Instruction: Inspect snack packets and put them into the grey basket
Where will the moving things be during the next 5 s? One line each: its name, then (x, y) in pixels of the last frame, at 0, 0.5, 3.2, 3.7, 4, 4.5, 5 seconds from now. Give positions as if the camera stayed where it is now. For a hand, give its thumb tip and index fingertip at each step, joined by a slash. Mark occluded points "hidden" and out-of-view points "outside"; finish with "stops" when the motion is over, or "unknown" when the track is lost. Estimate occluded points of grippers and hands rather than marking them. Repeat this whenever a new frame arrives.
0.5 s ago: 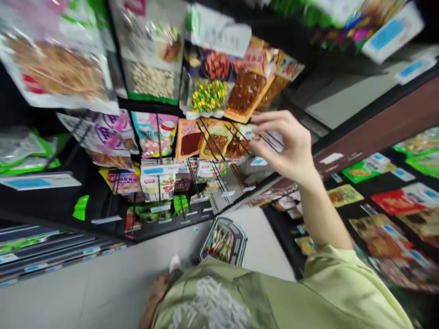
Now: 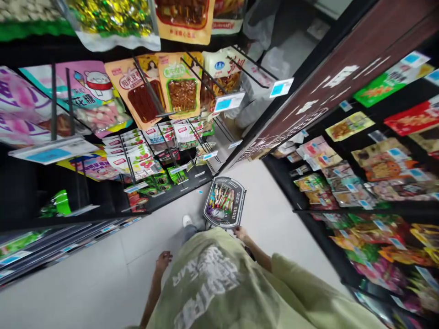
slim purple snack packet: hidden hidden (227, 214) (213, 246) (233, 242) (260, 254) (262, 260)
slim purple snack packet: hidden hidden (226, 211) (214, 244) (235, 240) (268, 249) (267, 258)
left hand: (171, 247)/(172, 253) (205, 243)/(206, 243) unknown

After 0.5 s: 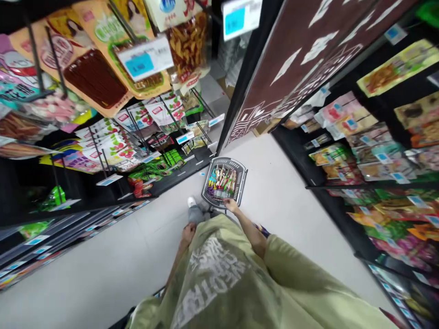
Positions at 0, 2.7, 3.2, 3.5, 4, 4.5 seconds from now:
slim purple snack packet: hidden (217, 199) (192, 235) (208, 232) (235, 244) (239, 249)
slim purple snack packet: hidden (217, 197) (193, 233) (211, 230) (245, 239) (246, 247)
right hand: (223, 204)/(221, 204) (219, 203)/(218, 203) (199, 247)/(200, 236) (217, 246)/(220, 230) (251, 245)/(249, 238) (257, 271)/(256, 263)

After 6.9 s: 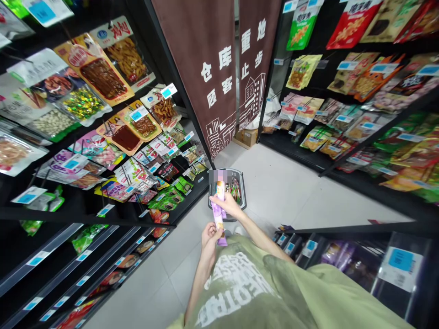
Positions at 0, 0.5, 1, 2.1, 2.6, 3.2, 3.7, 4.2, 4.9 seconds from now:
slim purple snack packet: (219, 218) (213, 221) (215, 221) (210, 229) stops
slim purple snack packet: (221, 194) (219, 199) (219, 198) (209, 205) (215, 203) (221, 205) (221, 206) (221, 206) (213, 209)
right hand: (211, 200)/(214, 202) (211, 212)/(216, 210) (210, 210)/(217, 209) (204, 206)/(208, 217) (207, 201)/(217, 210) (211, 196)/(216, 205) (214, 192)/(218, 203) (217, 188)/(217, 204) (204, 212)/(199, 211)

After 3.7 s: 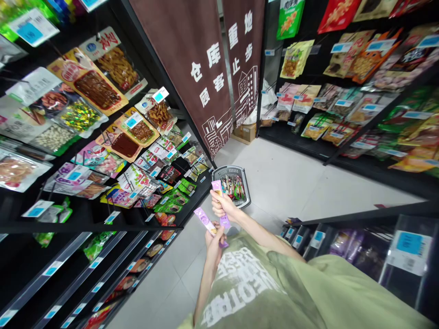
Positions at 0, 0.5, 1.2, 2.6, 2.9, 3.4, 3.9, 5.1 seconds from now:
slim purple snack packet: (211, 228) (211, 227) (210, 227) (215, 208) stops
slim purple snack packet: (221, 204) (220, 204) (213, 207) (226, 193) stops
left hand: (223, 225)/(218, 223) (226, 227)/(219, 223) (219, 224)/(217, 221) (217, 221)/(215, 214) (217, 222)/(213, 214) (217, 223)/(212, 214) (213, 222)/(216, 218) (214, 222)/(218, 219)
right hand: (212, 191)/(217, 201) (215, 186)/(217, 202) (204, 212)/(200, 211) (216, 187)/(218, 188) (218, 186)/(219, 187) (217, 186)/(217, 191) (212, 191)/(215, 193) (213, 192)/(217, 192)

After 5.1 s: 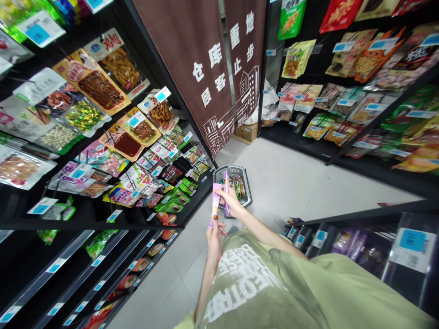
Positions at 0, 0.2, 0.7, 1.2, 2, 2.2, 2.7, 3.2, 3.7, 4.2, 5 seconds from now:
slim purple snack packet: (215, 207) (215, 207) (212, 207) (212, 206) (217, 203) (218, 201) (216, 198) (221, 196) (322, 265) (366, 257) hidden
slim purple snack packet: (226, 194) (227, 194) (223, 195) (224, 194) (228, 187) (231, 183) (229, 181) (236, 192) (329, 243) (350, 245) (222, 196)
left hand: (215, 220)/(220, 217) (217, 220)/(212, 214) (216, 221)/(212, 215) (212, 221)/(215, 221) (210, 218)/(221, 222) (207, 211)/(218, 223) (206, 199)/(209, 201) (214, 189)/(213, 183) (220, 192)/(222, 190) (220, 195)/(221, 193) (216, 203)/(219, 204)
right hand: (214, 190)/(218, 190) (215, 190)/(219, 190) (213, 193)/(213, 190) (212, 194)/(213, 190) (216, 183)/(220, 185) (219, 180)/(221, 183) (222, 186)/(224, 188) (229, 202)/(227, 201) (320, 243)/(318, 240) (341, 234)/(332, 237) (219, 190)/(217, 196)

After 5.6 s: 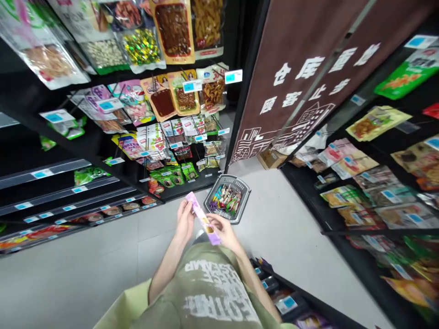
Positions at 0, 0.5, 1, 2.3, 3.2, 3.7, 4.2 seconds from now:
slim purple snack packet: (203, 218) (209, 237) (216, 232) (216, 235) (216, 234) stops
left hand: (192, 202)/(191, 203) (204, 222)/(201, 220) (222, 242)/(224, 233) (212, 235)/(222, 242) (212, 235)/(221, 237) stops
right hand: (208, 225)/(205, 217) (206, 223)/(204, 227) (220, 213)/(220, 207) (223, 218)/(219, 208) (217, 220)/(214, 213) (211, 229)/(209, 224) (212, 222)/(208, 226)

